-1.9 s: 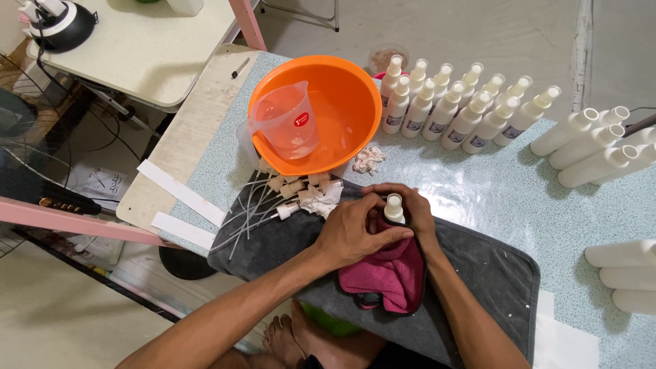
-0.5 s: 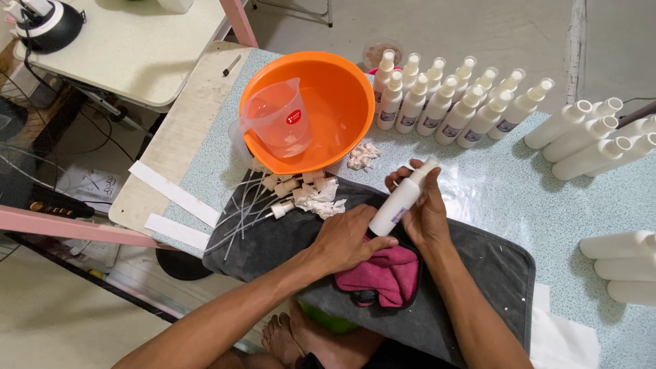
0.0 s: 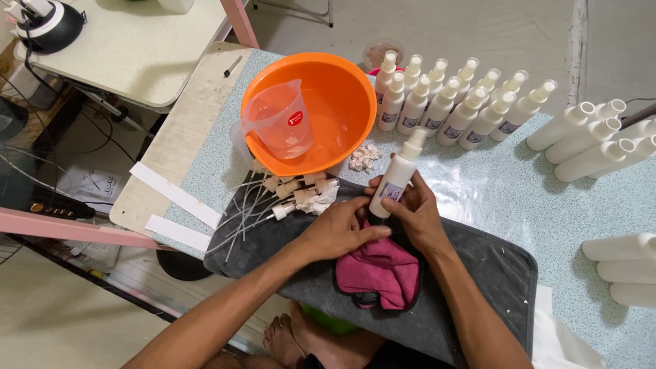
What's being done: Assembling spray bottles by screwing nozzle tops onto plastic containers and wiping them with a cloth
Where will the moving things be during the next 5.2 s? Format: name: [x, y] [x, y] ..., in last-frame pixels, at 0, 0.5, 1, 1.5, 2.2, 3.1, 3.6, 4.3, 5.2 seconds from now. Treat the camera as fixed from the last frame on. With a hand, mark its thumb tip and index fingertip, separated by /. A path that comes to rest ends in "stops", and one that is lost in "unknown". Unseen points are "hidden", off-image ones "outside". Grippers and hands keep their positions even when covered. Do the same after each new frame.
labelled white spray bottle with nozzle: [395, 180] [458, 166] [504, 162] [505, 153] [509, 137] [507, 130] stops
left hand: [386, 233]/[375, 209] [341, 244]/[343, 221] [268, 243]/[274, 212] [307, 274]/[313, 239] [326, 303]/[328, 275] [337, 300]/[339, 274] [351, 293]/[351, 268] [355, 286]/[352, 265] [354, 284]/[351, 262]
right hand: [382, 204]/[392, 162] [442, 167]/[452, 147] [478, 161]/[507, 154] [477, 167]/[519, 143] [480, 154]/[506, 143] [481, 150]/[504, 135] [482, 150]/[523, 130] [483, 153]/[509, 126] [483, 157]/[520, 131]

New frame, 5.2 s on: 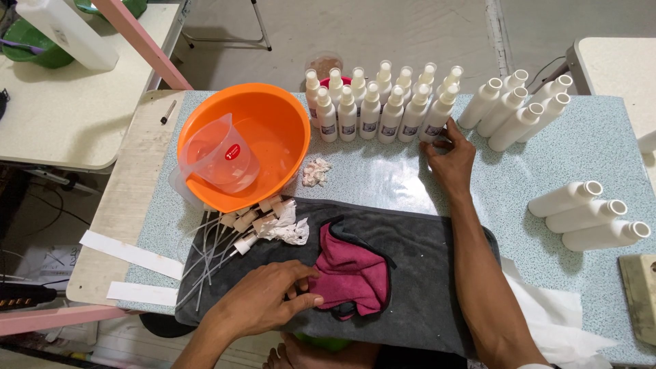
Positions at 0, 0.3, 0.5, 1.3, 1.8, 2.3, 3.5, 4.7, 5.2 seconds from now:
left hand: [322, 299]/[319, 277] [321, 301]/[318, 280] [320, 301]/[318, 283] [313, 302]/[310, 284] [309, 303]/[307, 288] [309, 297]/[306, 282] [306, 302]/[302, 283] [306, 302]/[303, 283] [308, 308]/[305, 284]
right hand: [423, 145]/[447, 114] [423, 139]/[445, 113] [423, 139]/[429, 115] [440, 134]/[446, 118] [441, 117]/[443, 95] [436, 122]/[433, 96] [449, 128]/[449, 105] [420, 140]/[430, 125] [445, 107]/[454, 93]

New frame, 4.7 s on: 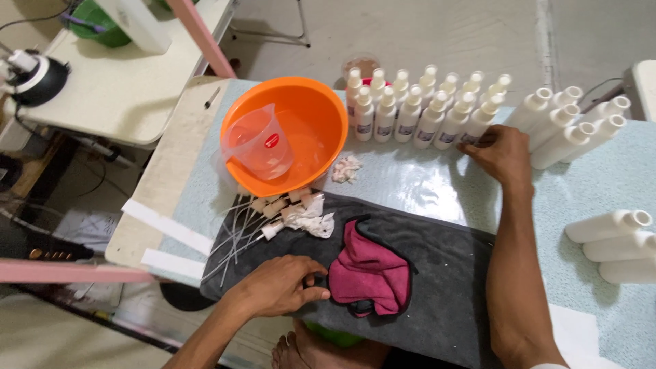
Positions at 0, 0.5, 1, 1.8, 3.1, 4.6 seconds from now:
open white plastic bottle: [561, 147] [561, 147] [561, 147] [561, 147] [561, 147] [572, 194]
left hand: [328, 295]/[326, 276] [330, 301]/[328, 277] [333, 310]/[332, 289] [349, 316]/[352, 299] [351, 320]/[360, 285] [345, 321]/[359, 282]
right hand: [459, 150]/[470, 136] [494, 118]/[505, 106] [421, 252]/[409, 228] [406, 211]/[401, 206] [484, 185]/[479, 174] [598, 189]/[588, 170]

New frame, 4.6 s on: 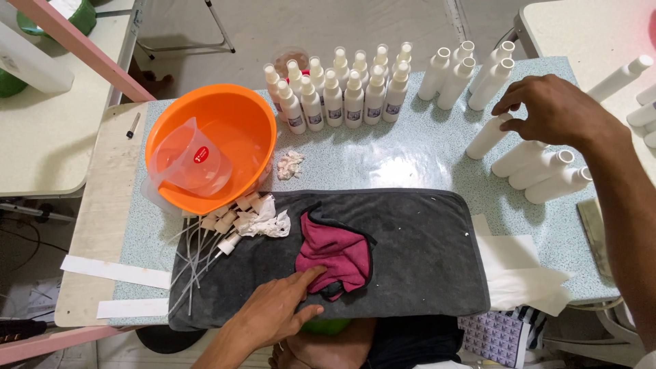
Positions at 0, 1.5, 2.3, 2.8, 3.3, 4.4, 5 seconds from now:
open white plastic bottle: [490, 85] [489, 91] [476, 126] stops
open white plastic bottle: [491, 66] [491, 66] [491, 66] [491, 66] [496, 86] [505, 106] [505, 106]
right hand: [506, 127]/[495, 112] [501, 78]/[511, 73] [490, 112]/[499, 108] [505, 60]/[509, 28] [512, 75]/[507, 62] [534, 75]/[515, 68] [462, 81]/[473, 58]

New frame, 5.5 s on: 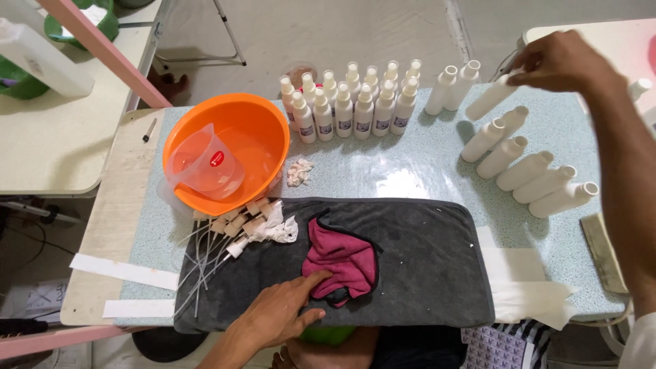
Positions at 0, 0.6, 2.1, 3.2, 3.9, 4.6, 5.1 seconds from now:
open white plastic bottle: [490, 98] [537, 134] stops
open white plastic bottle: [461, 86] [461, 86] [460, 89] [568, 141] [557, 153] [566, 151] [566, 151]
right hand: [510, 82]/[512, 75] [544, 127]/[552, 121] [466, 75]/[472, 61] [581, 132]/[591, 123] [563, 148]/[578, 143] [536, 96]/[552, 78] [451, 90]/[460, 48]

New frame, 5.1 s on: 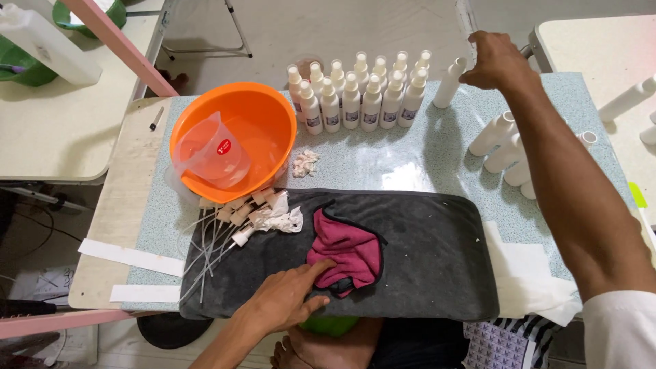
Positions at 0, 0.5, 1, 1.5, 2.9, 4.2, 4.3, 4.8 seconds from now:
open white plastic bottle: [448, 84] [447, 87] [447, 148] [375, 217] [346, 222] [342, 219] [343, 220] [348, 209]
left hand: [327, 299]/[334, 263] [330, 299]/[336, 263] [332, 288]/[321, 271] [358, 325]/[360, 292] [362, 312]/[359, 258] [353, 307]/[354, 263] stops
right hand: [461, 83]/[471, 40] [441, 87]/[452, 55] [438, 167]/[462, 104] [385, 224]/[369, 187] [351, 245]/[337, 231] [347, 240]/[330, 222] [347, 241]/[329, 224] [344, 229]/[332, 212]

